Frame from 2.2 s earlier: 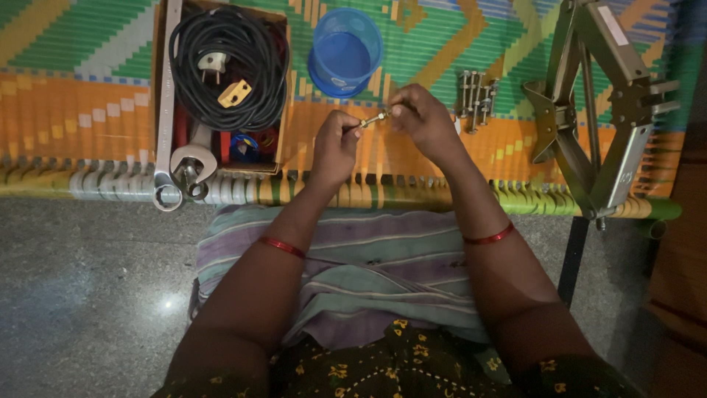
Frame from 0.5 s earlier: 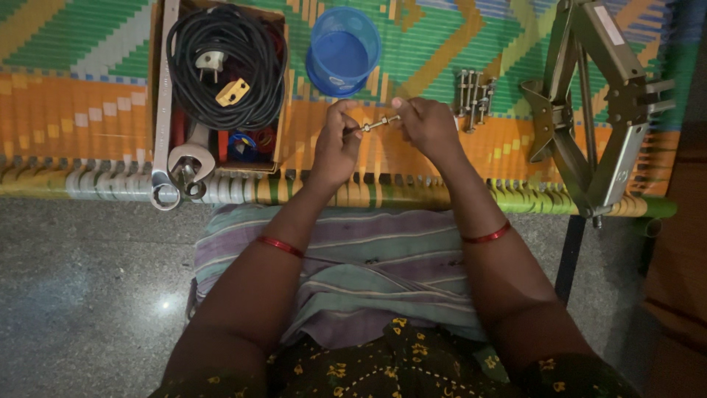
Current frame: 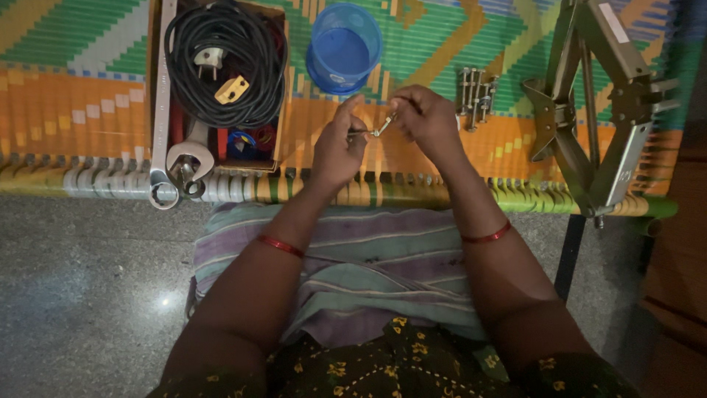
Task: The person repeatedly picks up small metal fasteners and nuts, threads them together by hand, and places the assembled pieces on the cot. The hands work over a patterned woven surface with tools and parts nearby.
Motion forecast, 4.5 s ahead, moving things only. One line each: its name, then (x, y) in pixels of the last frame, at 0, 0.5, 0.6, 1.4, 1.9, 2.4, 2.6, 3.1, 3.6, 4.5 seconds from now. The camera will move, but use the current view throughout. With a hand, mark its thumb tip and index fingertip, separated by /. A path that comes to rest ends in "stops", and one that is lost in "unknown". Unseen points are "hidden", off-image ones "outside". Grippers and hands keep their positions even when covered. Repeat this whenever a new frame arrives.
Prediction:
long steel bolt: (361, 132) (359, 125) (359, 125) (363, 132) (362, 132) (354, 120) (350, 119) (358, 122) (359, 126) (362, 132)
steel bolt with nut: (388, 123) (392, 129) (386, 133) hidden hidden (370, 128) (370, 128) (370, 128) (370, 128) hidden
small steel hex nut: (376, 133) (369, 120) (369, 121) (373, 125) (372, 125) (376, 121) (378, 120) (383, 117) (369, 121) (372, 125)
left hand: (365, 134)/(358, 94) (362, 118)/(360, 94) (362, 121)/(359, 95) (359, 120)/(361, 99) (359, 121)/(359, 99) (357, 118)/(355, 99) (357, 121)/(359, 106) (363, 125)/(362, 115) (369, 129)/(367, 123) (365, 131)/(366, 126)
right hand: (395, 100)/(393, 101) (399, 109)/(395, 113) (391, 113)/(389, 120) (376, 129)/(373, 118) (373, 128)/(370, 122) (398, 122)/(403, 112) (393, 123)/(393, 119) (384, 125)/(381, 113) (374, 123)/(367, 112) (372, 130)/(375, 121)

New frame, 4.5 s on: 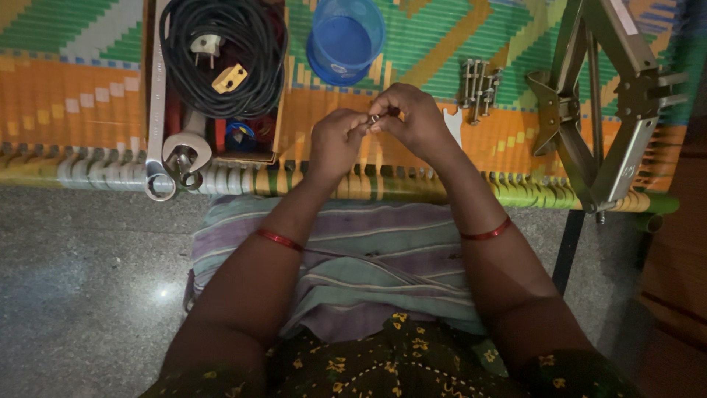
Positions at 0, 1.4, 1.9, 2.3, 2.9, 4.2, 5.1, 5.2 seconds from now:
long steel bolt: (363, 125) (355, 107) (344, 105) (342, 107) (342, 108) (349, 117) (357, 121) (355, 121)
steel bolt with nut: hidden (378, 106) (389, 112) (388, 113) (385, 100) (371, 111) (377, 123) (376, 123)
small steel hex nut: (373, 118) (360, 104) (351, 103) (350, 104) (349, 105) (358, 114) (364, 122) (364, 122)
left hand: (367, 124)/(367, 119) (359, 111)/(361, 92) (350, 108)/(348, 89) (352, 111)/(349, 95) (351, 111)/(347, 101) (356, 116)/(352, 113) (362, 127)/(359, 120) (362, 126)/(358, 120)
right hand: (373, 123)/(377, 114) (375, 111)/(382, 104) (393, 95)/(395, 94) (402, 105)/(382, 93) (386, 107)/(392, 98) (377, 110)/(376, 98) (382, 114)/(380, 113) (383, 113)/(384, 110)

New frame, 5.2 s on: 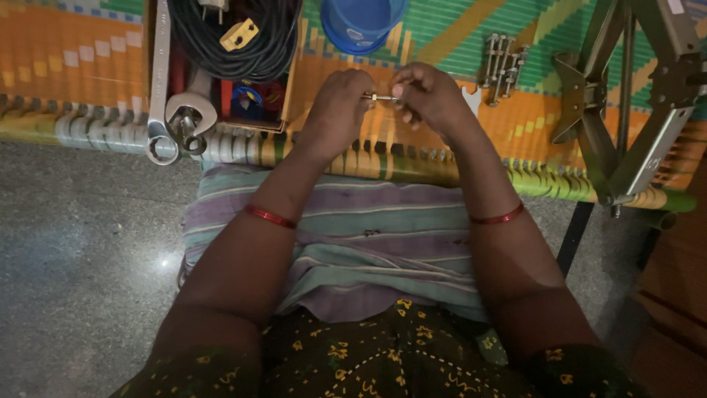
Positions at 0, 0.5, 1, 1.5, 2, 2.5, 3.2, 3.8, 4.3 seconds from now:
steel bolt with nut: (389, 98) (385, 87) (383, 84) (382, 84) (389, 88) (393, 80) (391, 87) stops
left hand: (372, 102)/(369, 95) (369, 92)/(363, 86) (364, 89)/(360, 86) (366, 89)/(360, 89) (371, 98)/(373, 99) (374, 100)/(374, 106) (377, 108)/(380, 106) (372, 103)/(378, 115) (374, 100)/(376, 115)
right hand: (396, 89)/(396, 86) (405, 89)/(405, 73) (404, 71)/(404, 74) (396, 63)/(404, 77) (400, 57)/(406, 78) (421, 49)/(412, 82) (403, 68)/(402, 66) (399, 70)/(396, 66) (394, 64)/(404, 71)

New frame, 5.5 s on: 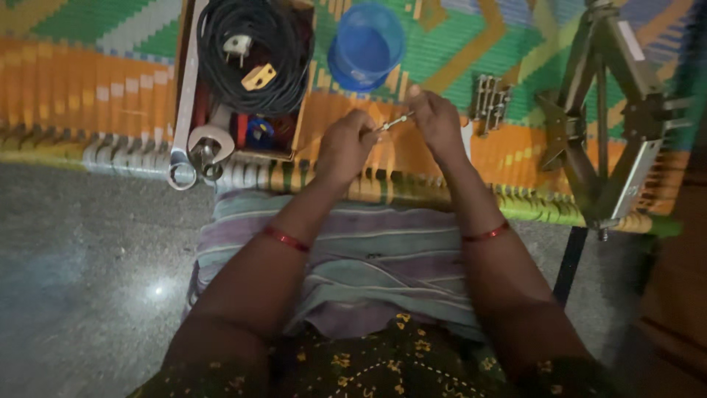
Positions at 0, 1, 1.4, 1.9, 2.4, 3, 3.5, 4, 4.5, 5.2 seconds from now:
steel bolt with nut: (400, 118) (392, 104) (393, 108) (391, 103) (404, 110) (399, 110) (395, 113) (397, 116) (397, 114) (401, 124)
left hand: (379, 135)/(369, 129) (375, 123)/(387, 133) (378, 128)/(385, 135) (380, 127)/(377, 131) (385, 132)/(389, 148) (389, 130)/(382, 117) (386, 126)/(386, 124) (386, 130)/(393, 138) (385, 128)/(391, 130) (384, 127)/(395, 127)
right hand: (414, 88)/(412, 111) (390, 117)/(380, 117) (386, 124)/(386, 125) (384, 119)/(384, 120) (417, 93)/(406, 85) (413, 94)/(412, 86) (404, 96)/(401, 89) (407, 95)/(401, 91) (405, 95)/(407, 95) (407, 100)/(423, 112)

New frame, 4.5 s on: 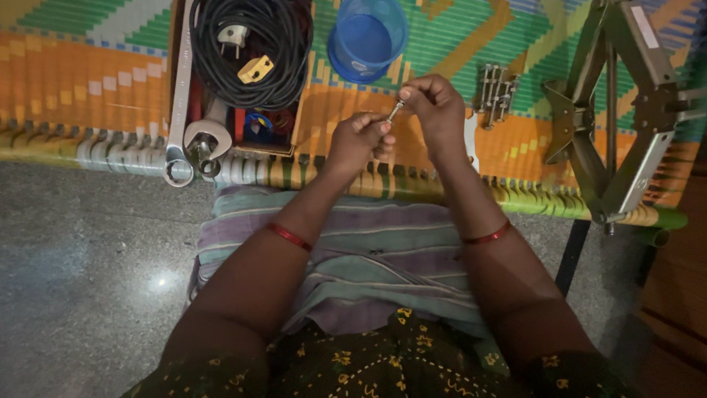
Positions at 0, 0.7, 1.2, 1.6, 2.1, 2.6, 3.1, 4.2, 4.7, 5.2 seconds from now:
left hand: (386, 122)/(391, 123) (385, 121)/(395, 121) (388, 120)/(397, 132) (383, 120)/(395, 133) (386, 122)/(392, 134) (382, 121)/(392, 135) (383, 126)/(385, 135) (379, 125)/(385, 138) (382, 123)/(384, 140) (378, 128)/(381, 130)
right hand: (406, 88)/(408, 88) (407, 93)/(424, 105) (406, 93)/(418, 104) (404, 95)/(413, 98) (399, 93)/(418, 113) (427, 84)/(408, 70) (408, 94)/(400, 92) (399, 99)/(402, 101) (397, 96)/(405, 97) (397, 92)/(409, 106)

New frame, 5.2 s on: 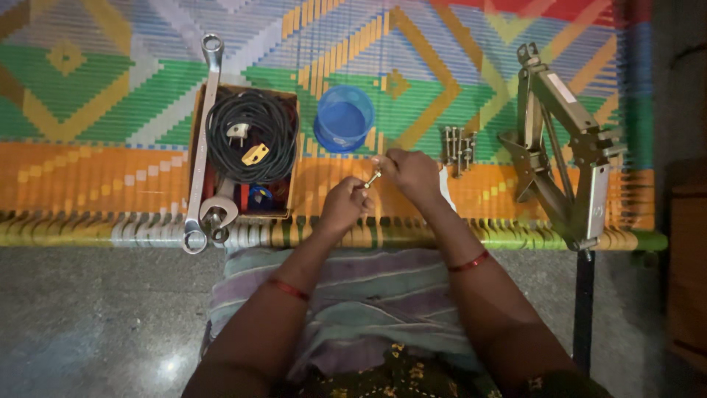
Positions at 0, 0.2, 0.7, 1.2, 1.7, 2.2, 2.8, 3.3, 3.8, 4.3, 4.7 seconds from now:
left hand: (365, 188)/(368, 189) (366, 188)/(369, 188) (360, 183)/(373, 191) (363, 182)/(374, 191) (363, 184)/(372, 193) (367, 189)/(373, 197) (368, 188)/(372, 197) (364, 184)/(372, 194) (367, 179)/(375, 182) (371, 186)/(365, 176) (366, 186)/(358, 153)
right hand: (374, 159)/(388, 168) (376, 158)/(389, 163) (385, 155)/(378, 154) (382, 160)/(379, 159) (378, 163)/(382, 166) (379, 162)/(381, 168) (380, 164)/(376, 165) (377, 165)/(379, 164) (385, 154)/(382, 158) (388, 153)/(386, 158) (389, 161)/(392, 157)

